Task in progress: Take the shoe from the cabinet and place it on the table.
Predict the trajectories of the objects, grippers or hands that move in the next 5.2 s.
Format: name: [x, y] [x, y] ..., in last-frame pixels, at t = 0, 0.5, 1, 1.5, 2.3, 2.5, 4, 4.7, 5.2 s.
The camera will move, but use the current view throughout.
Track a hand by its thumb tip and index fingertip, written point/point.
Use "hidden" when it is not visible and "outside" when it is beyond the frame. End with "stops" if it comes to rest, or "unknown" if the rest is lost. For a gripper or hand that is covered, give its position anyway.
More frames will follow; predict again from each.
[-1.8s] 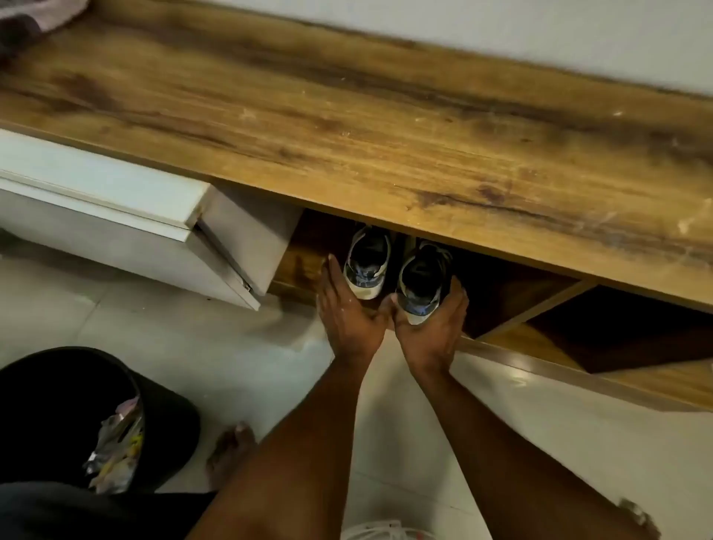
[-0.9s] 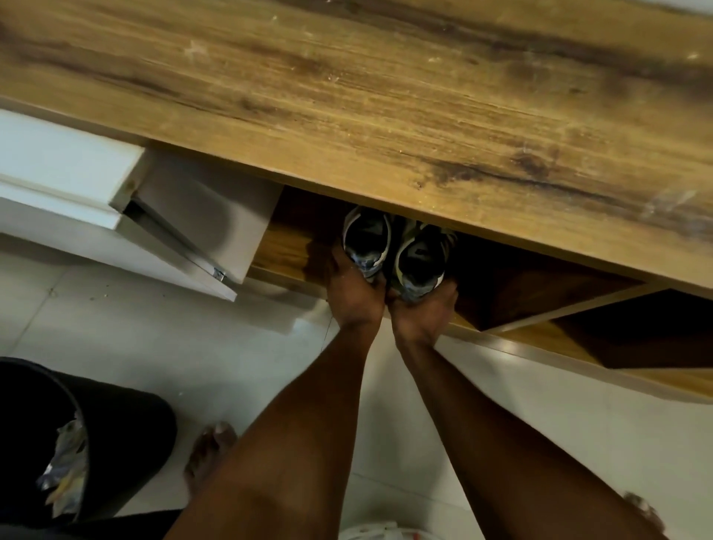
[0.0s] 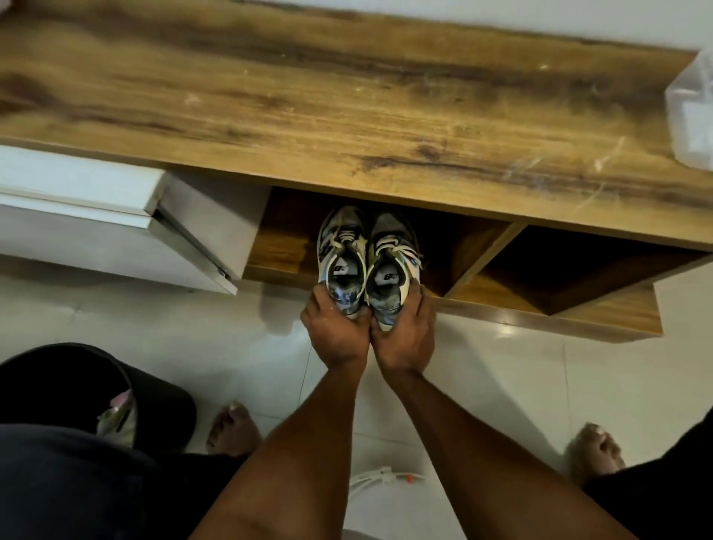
cream and green sneaker with blue marks: [343, 258] [358, 286] [358, 285] outside outside [522, 23] [494, 41] [549, 40] [549, 40]
cream and green sneaker with blue marks: [392, 266] [416, 290] [437, 280] outside outside [627, 63] [565, 77] [563, 92] [563, 92]
left hand: [367, 311]/[329, 293] [392, 315]/[337, 296] [403, 314]/[317, 290] outside outside [545, 80]/[476, 54] [501, 136]/[438, 33] [616, 115]/[626, 31] outside
right hand: [367, 310]/[416, 284] [389, 318]/[445, 288] [407, 324]/[481, 273] unknown

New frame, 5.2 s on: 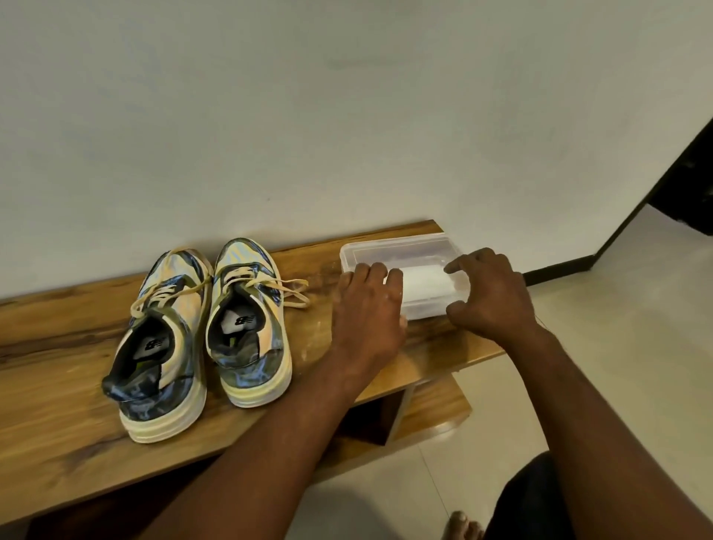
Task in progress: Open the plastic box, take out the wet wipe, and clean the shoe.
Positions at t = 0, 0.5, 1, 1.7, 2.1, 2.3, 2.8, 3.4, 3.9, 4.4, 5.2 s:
clear plastic box with hinged lid: [410, 276] [410, 273] [403, 273] [404, 274] [401, 273] [410, 286] [401, 284] [408, 298] [409, 306] [414, 311] [419, 310]
left hand: [400, 329]/[390, 288] [394, 314]/[394, 271] [388, 308]/[392, 267] [385, 308]/[385, 270] [371, 298]/[368, 267] [377, 278]/[369, 255] [350, 233]/[331, 230] [337, 259]/[336, 250] [342, 267]/[338, 270] [353, 270]/[337, 263] [396, 309]/[388, 307]
right hand: [448, 314]/[451, 272] [461, 304]/[458, 268] [441, 302]/[447, 273] [451, 305]/[452, 270] [453, 289]/[452, 264] [465, 252]/[485, 231] [436, 221]/[459, 197] [429, 231]/[456, 199] [430, 257]/[453, 216] [424, 254]/[432, 235] [412, 313]/[407, 308]

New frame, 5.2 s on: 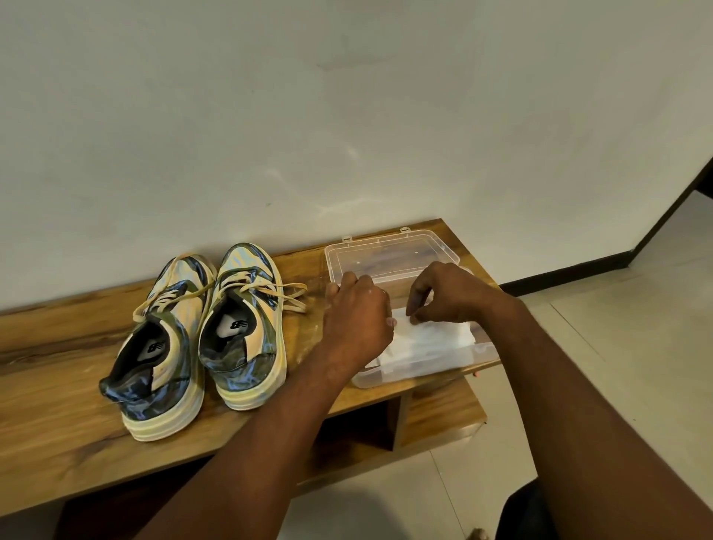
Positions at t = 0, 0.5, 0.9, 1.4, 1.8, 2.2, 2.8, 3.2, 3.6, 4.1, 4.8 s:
cream and green sneaker with blue marks: [244, 324] [244, 324] [244, 324] [244, 324] [244, 324] [244, 324] [236, 317] [249, 310] [229, 317] [222, 315] [235, 313]
white wet wipe: [426, 334] [413, 313] [394, 278] [286, 281] [227, 280] [262, 298] [271, 290] [273, 293] [251, 314] [227, 326] [253, 327]
left hand: [394, 313]/[386, 310] [387, 277]/[381, 282] [378, 269]/[371, 267] [271, 283]/[254, 264] [204, 277]/[208, 257] [241, 336]/[212, 268] [260, 330]/[250, 298] [236, 328]/[220, 302] [188, 338]/[177, 312] [171, 349]/[180, 307] [213, 349]/[173, 320]
right hand: [412, 317]/[406, 311] [407, 280]/[407, 281] [394, 252]/[400, 253] [279, 263]/[290, 254] [219, 291]/[226, 262] [277, 283]/[257, 269] [293, 278]/[271, 263] [278, 273]/[283, 262] [258, 318]/[254, 284] [233, 334]/[223, 313] [258, 329]/[247, 312]

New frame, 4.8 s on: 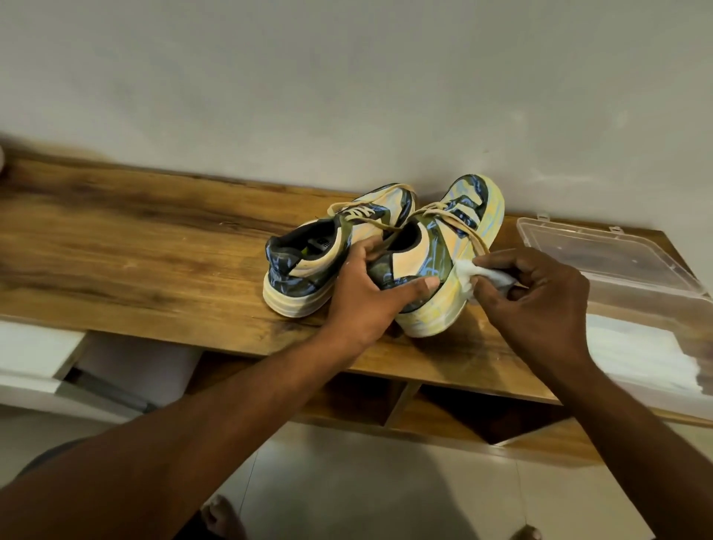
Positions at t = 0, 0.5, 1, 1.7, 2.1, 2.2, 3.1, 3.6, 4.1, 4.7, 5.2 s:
cream and green sneaker with blue marks: [439, 254] [446, 253] [439, 250] [431, 246] [433, 250] [437, 253] [454, 249] stops
white wet wipe: [477, 277] [479, 283] [481, 254] [445, 253] [436, 253] [447, 247] [474, 248] [471, 244] [471, 256] [476, 268] [468, 264]
left hand: [432, 283]/[386, 239] [446, 279]/[405, 238] [432, 264]/[395, 234] [403, 261]/[394, 243] [400, 264]/[395, 245] [404, 266]/[395, 245] [435, 264]/[414, 239] [428, 262]/[407, 236] [446, 283]/[419, 244] [442, 266]/[430, 240] [442, 271]/[419, 236]
right hand: [478, 281]/[479, 259] [473, 283]/[474, 265] [485, 251]/[490, 231] [449, 263]/[452, 247] [447, 266]/[447, 250] [455, 257]/[456, 242] [476, 253]/[480, 239] [473, 250]/[478, 237] [473, 259]/[478, 247] [478, 271]/[482, 259] [469, 269]/[478, 254]

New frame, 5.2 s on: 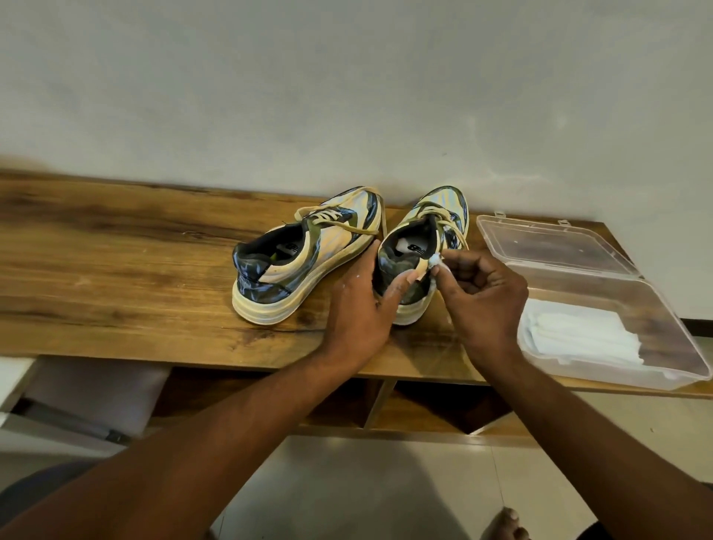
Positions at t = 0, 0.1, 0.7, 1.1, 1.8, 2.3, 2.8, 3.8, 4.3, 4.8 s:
cream and green sneaker with blue marks: [423, 249] [425, 249] [427, 243] [428, 244] [425, 246] [430, 241] [410, 240] [408, 237] [408, 237] [403, 233]
white wet wipe: [436, 262] [425, 266] [425, 272] [419, 275] [451, 244] [458, 233] [433, 248] [386, 272] [390, 262] [418, 255]
left hand: [412, 269]/[387, 237] [413, 272]/[378, 234] [423, 311]/[374, 239] [423, 314]/[375, 237] [436, 297]/[385, 227] [455, 282]/[388, 218] [432, 283]/[369, 225] [407, 281]/[360, 237] stops
right hand: [437, 266]/[444, 251] [429, 276]/[435, 259] [433, 278]/[436, 266] [426, 283]/[428, 272] [460, 244]/[465, 238] [461, 243]/[466, 231] [439, 262]/[439, 249] [403, 290]/[391, 271] [405, 276]/[394, 258] [428, 265]/[425, 249]

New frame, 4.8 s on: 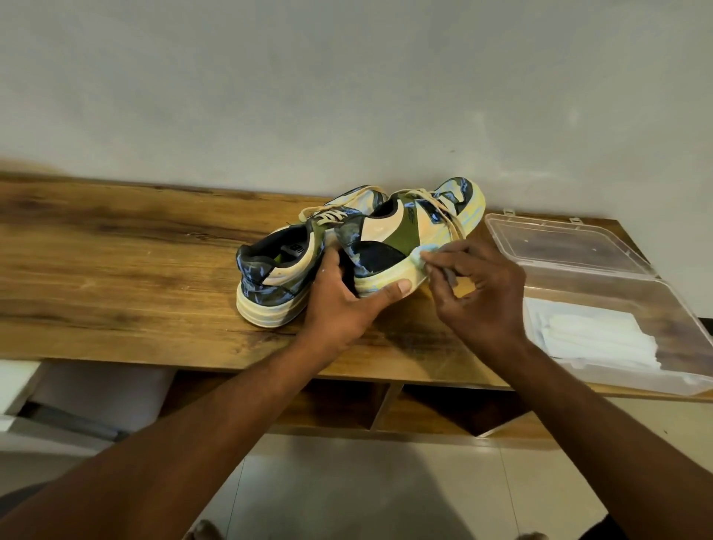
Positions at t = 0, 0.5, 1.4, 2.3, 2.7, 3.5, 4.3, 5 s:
cream and green sneaker with blue marks: [408, 234] [415, 241] [435, 247] [426, 250] [415, 248] [422, 238] stops
white wet wipe: [423, 256] [441, 251] [445, 264] [454, 253] [445, 252] [441, 228] [463, 232] [409, 264]
left hand: [407, 282]/[361, 237] [407, 294]/[367, 237] [412, 296]/[392, 216] [404, 308]/[396, 242] [403, 296]/[340, 239] [382, 286]/[352, 220] [382, 282]/[351, 219] [377, 282]/[352, 217]
right hand: [434, 267]/[430, 250] [447, 261]/[445, 245] [446, 271]/[448, 257] [459, 260]/[461, 250] [447, 261]/[451, 246] [445, 233]/[446, 219] [468, 232]/[465, 223] [407, 281]/[402, 268]

